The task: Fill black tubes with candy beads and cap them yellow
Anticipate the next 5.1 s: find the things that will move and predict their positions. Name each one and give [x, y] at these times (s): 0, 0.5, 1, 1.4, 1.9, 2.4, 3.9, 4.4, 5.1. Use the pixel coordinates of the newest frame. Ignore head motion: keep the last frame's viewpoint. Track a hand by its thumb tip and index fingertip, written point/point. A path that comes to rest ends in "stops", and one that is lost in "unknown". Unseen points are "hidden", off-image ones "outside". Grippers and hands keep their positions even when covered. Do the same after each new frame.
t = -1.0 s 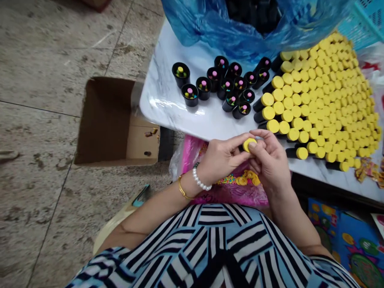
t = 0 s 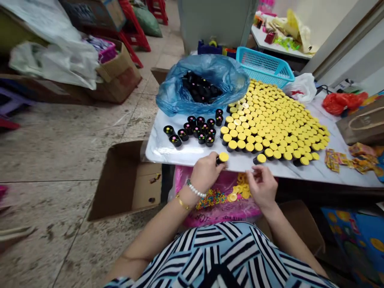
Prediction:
black candy tube: [220, 160] [224, 148] [226, 155] hidden hidden hidden hidden hidden hidden
yellow cap: [223, 157] [225, 144] [228, 151] hidden hidden hidden hidden hidden hidden
left hand: [230, 165]/[225, 160] [234, 154]/[228, 147] [234, 159]/[229, 148] [237, 152]/[227, 137] [238, 147]/[227, 131] [240, 148]/[227, 129] [240, 149]/[230, 131] [218, 178]/[218, 167] [212, 148]/[203, 140]
right hand: [255, 173]/[259, 170] [262, 159]/[267, 166] [251, 138]/[252, 128] [231, 133]/[234, 117] [234, 132]/[238, 117] [234, 131]/[239, 116] [237, 131]/[235, 118] [235, 173]/[229, 157] [242, 191]/[236, 187]

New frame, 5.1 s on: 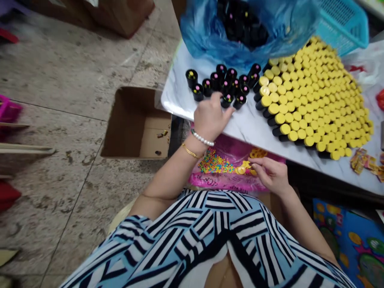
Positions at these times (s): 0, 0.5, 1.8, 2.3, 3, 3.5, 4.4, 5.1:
black candy tube: [226, 100] [240, 123] [242, 131] [242, 130] [241, 130] [245, 127] [258, 113] [256, 114]
yellow cap: hidden [242, 167] [246, 128] [246, 127] [247, 127] [248, 124] [263, 110] [261, 111]
black candy tube: [198, 92] [198, 92] [198, 92] [198, 92] [198, 92] [198, 92] [198, 92] [237, 123]
left hand: [236, 111]/[227, 99] [245, 129]/[244, 120] [249, 133]/[249, 126] [249, 134]/[251, 128] [251, 136]/[255, 125] [250, 136]/[255, 130] [211, 102]/[197, 94] [244, 131]/[242, 117]
right hand: [260, 166]/[253, 161] [249, 168]/[246, 164] [252, 127]/[254, 124] [253, 124]/[255, 126] [263, 130]/[260, 128] [249, 125]/[255, 124] [258, 131]/[260, 116] [248, 163]/[246, 157]

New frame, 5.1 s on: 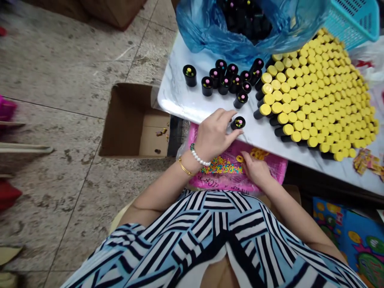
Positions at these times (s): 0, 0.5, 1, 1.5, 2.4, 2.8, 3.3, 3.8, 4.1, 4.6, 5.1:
black candy tube: [238, 123] [239, 125] [237, 126] [236, 129] [236, 130] [240, 126] [237, 128] [238, 128] [249, 129] [266, 123] [267, 121]
yellow cap: [240, 158] [252, 141] [248, 133] [241, 126] [240, 126] [245, 121] [241, 124] [242, 125] [255, 127] [272, 119] [273, 118]
black candy tube: [207, 86] [207, 86] [207, 86] [207, 86] [207, 86] [207, 86] [207, 86] [207, 86] [207, 86] [207, 86] [216, 99]
left hand: [246, 132]/[243, 116] [247, 131]/[247, 121] [245, 130]/[244, 122] [245, 129]/[244, 125] [250, 132]/[250, 118] [248, 129]/[250, 124] [249, 131]/[252, 123] [245, 133]/[251, 127] [239, 136]/[241, 119] [214, 102]/[206, 88] [223, 108]/[218, 98]
right hand: [249, 163]/[246, 156] [261, 148]/[262, 146] [258, 128]/[259, 125] [250, 120]/[250, 119] [249, 121]/[252, 125] [250, 124]/[255, 125] [254, 121]/[252, 120] [243, 121]/[250, 121] [255, 128]/[263, 124] [267, 134]/[276, 123] [257, 165]/[258, 161]

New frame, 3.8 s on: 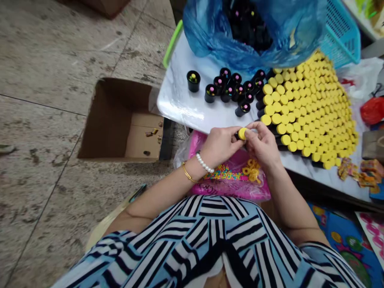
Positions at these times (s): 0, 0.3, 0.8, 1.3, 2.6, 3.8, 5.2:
black candy tube: [239, 136] [250, 137] [267, 132] [267, 131] [267, 131] hidden hidden
yellow cap: [244, 134] [257, 136] [273, 129] [274, 128] [274, 128] hidden hidden
black candy tube: [210, 93] [210, 93] [210, 93] [219, 106] [236, 131] [233, 134] [234, 134]
yellow cap: hidden hidden hidden hidden [241, 169] [238, 133] [239, 133]
left hand: [247, 141]/[252, 135] [241, 145]/[243, 127] [218, 110]/[210, 95] [225, 115]/[221, 106] [242, 137]/[243, 127] [241, 137]/[242, 132] [240, 138]/[241, 131]
right hand: [246, 131]/[252, 130] [257, 138]/[264, 134] [267, 143]/[277, 133] [254, 171]/[255, 166] [247, 165]/[244, 163] [246, 129]/[245, 125] [246, 129]/[246, 129]

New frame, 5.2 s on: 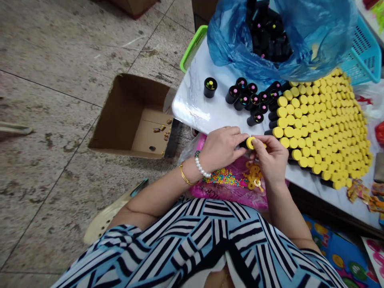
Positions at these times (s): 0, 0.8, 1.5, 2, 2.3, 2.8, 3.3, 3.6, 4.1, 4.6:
black candy tube: [245, 144] [250, 145] [249, 147] [250, 148] [248, 147] [282, 153] hidden hidden hidden hidden
yellow cap: [251, 143] [255, 141] [252, 144] [254, 146] [251, 144] [288, 153] hidden hidden hidden hidden
black candy tube with yellow stem: [210, 86] [210, 86] [210, 86] [210, 86] [210, 86] [210, 86] [243, 135] [250, 142] [248, 142] [245, 144]
yellow cap: hidden hidden hidden hidden hidden hidden hidden hidden [251, 151] [251, 142]
left hand: [251, 148]/[252, 141] [260, 140]/[263, 146] [259, 153]/[264, 145] [258, 152]/[261, 148] [252, 153]/[258, 144] [219, 107]/[205, 83] [248, 145]/[248, 132] [254, 149]/[255, 139] stops
right hand: [259, 141]/[258, 140] [260, 139]/[260, 140] [268, 142]/[266, 143] [259, 141]/[263, 141] [249, 148]/[257, 143] [282, 158]/[299, 154] [259, 175]/[258, 170] [251, 170]/[249, 166] [261, 158]/[262, 150] [257, 141]/[259, 138]

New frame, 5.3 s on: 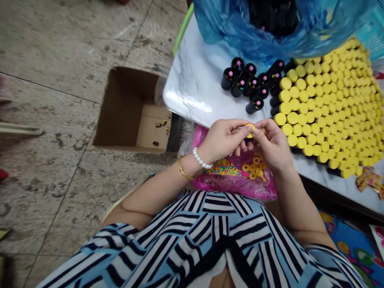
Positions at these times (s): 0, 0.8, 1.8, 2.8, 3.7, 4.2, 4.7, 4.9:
black candy tube with yellow stem: [247, 134] [242, 132] [240, 131] [268, 125] [268, 125] [268, 125] hidden hidden
yellow cap: [250, 130] [247, 128] [245, 129] [274, 124] stops
black candy tube: [255, 105] [255, 105] [255, 105] [255, 105] [245, 119] [231, 129] stops
yellow cap: hidden hidden hidden hidden [247, 169] [242, 137] [235, 129] [236, 129]
left hand: [261, 128]/[263, 129] [253, 141]/[261, 122] [250, 136]/[257, 126] [266, 133]/[270, 119] [256, 129]/[259, 112] [237, 135]/[241, 126] stops
right hand: [258, 128]/[260, 130] [258, 133]/[260, 128] [252, 126]/[263, 128] [273, 175]/[271, 173] [254, 171]/[249, 170] [250, 137]/[250, 127] [239, 126]/[240, 120] [240, 124]/[241, 122]

